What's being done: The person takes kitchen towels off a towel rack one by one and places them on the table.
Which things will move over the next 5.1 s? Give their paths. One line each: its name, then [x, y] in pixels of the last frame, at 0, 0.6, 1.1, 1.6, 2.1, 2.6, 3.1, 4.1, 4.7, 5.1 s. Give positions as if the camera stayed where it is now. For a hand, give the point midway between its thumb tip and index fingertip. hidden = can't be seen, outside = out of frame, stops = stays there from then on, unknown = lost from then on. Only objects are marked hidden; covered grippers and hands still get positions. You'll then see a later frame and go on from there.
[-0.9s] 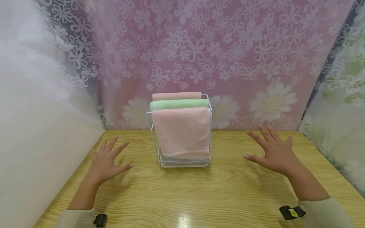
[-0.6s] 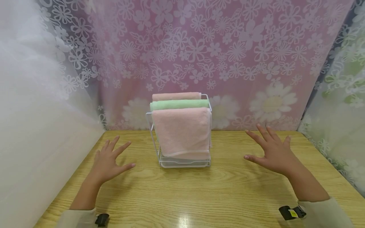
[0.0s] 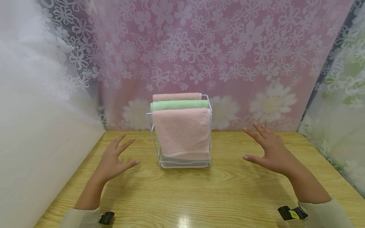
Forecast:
left hand: [141, 150] [145, 143] [148, 139] [147, 135] [148, 130] [151, 125] [152, 121] [155, 119] [156, 116] [156, 115]
right hand: [247, 143] [244, 141] [241, 140] [238, 138] [237, 136] [232, 135] [227, 130] [213, 116] [202, 110] [197, 110]

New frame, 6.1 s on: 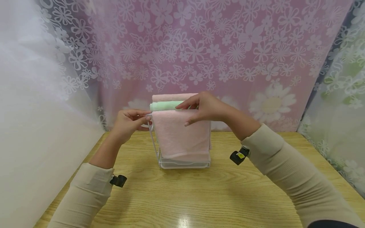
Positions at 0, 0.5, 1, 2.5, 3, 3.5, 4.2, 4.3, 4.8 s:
pink towel: [182, 134] [184, 135] [184, 132] [194, 126] [196, 132] [195, 134] [195, 137] [196, 138] [199, 139]
right hand: [185, 117] [186, 114] [188, 107] [201, 106] [204, 112] [203, 115] [205, 122] [205, 122] [208, 128]

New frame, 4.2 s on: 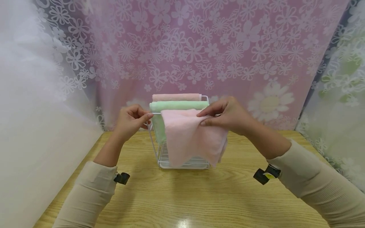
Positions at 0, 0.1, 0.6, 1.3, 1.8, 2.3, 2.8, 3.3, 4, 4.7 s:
pink towel: [194, 136] [194, 137] [198, 138] [202, 140] [204, 142] [203, 144] [203, 145] [212, 170] [226, 165] [239, 158]
right hand: [203, 121] [204, 122] [207, 127] [212, 135] [216, 139] [218, 142] [217, 148] [219, 150] [233, 145] [247, 138]

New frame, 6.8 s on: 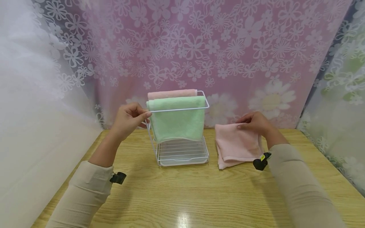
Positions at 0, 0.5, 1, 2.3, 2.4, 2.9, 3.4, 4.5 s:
right hand: [240, 125] [240, 126] [243, 124] [236, 119] [235, 119] [233, 116] [228, 113] [215, 101]

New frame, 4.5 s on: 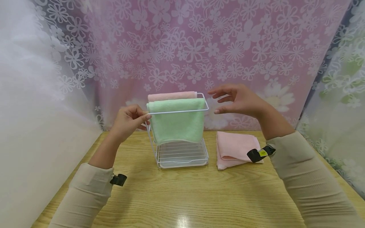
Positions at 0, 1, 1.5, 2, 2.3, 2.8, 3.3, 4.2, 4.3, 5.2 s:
light green towel: [177, 121] [177, 121] [177, 121] [177, 121] [177, 121] [178, 121] [178, 120] [178, 114] stops
right hand: [215, 103] [199, 98] [190, 98] [181, 99] [179, 102] [178, 105] [179, 104] [182, 95] [182, 95] [185, 95]

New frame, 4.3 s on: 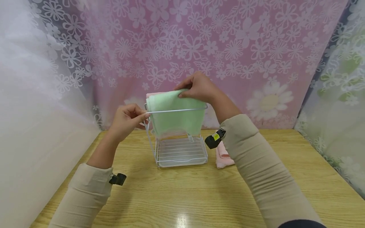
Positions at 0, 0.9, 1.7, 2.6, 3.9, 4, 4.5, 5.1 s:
light green towel: [177, 112] [179, 111] [181, 108] [181, 104] [186, 107] [187, 107] [191, 110] [200, 116]
right hand: [180, 94] [184, 94] [189, 94] [191, 93] [201, 103] [203, 104] [215, 108] [231, 108]

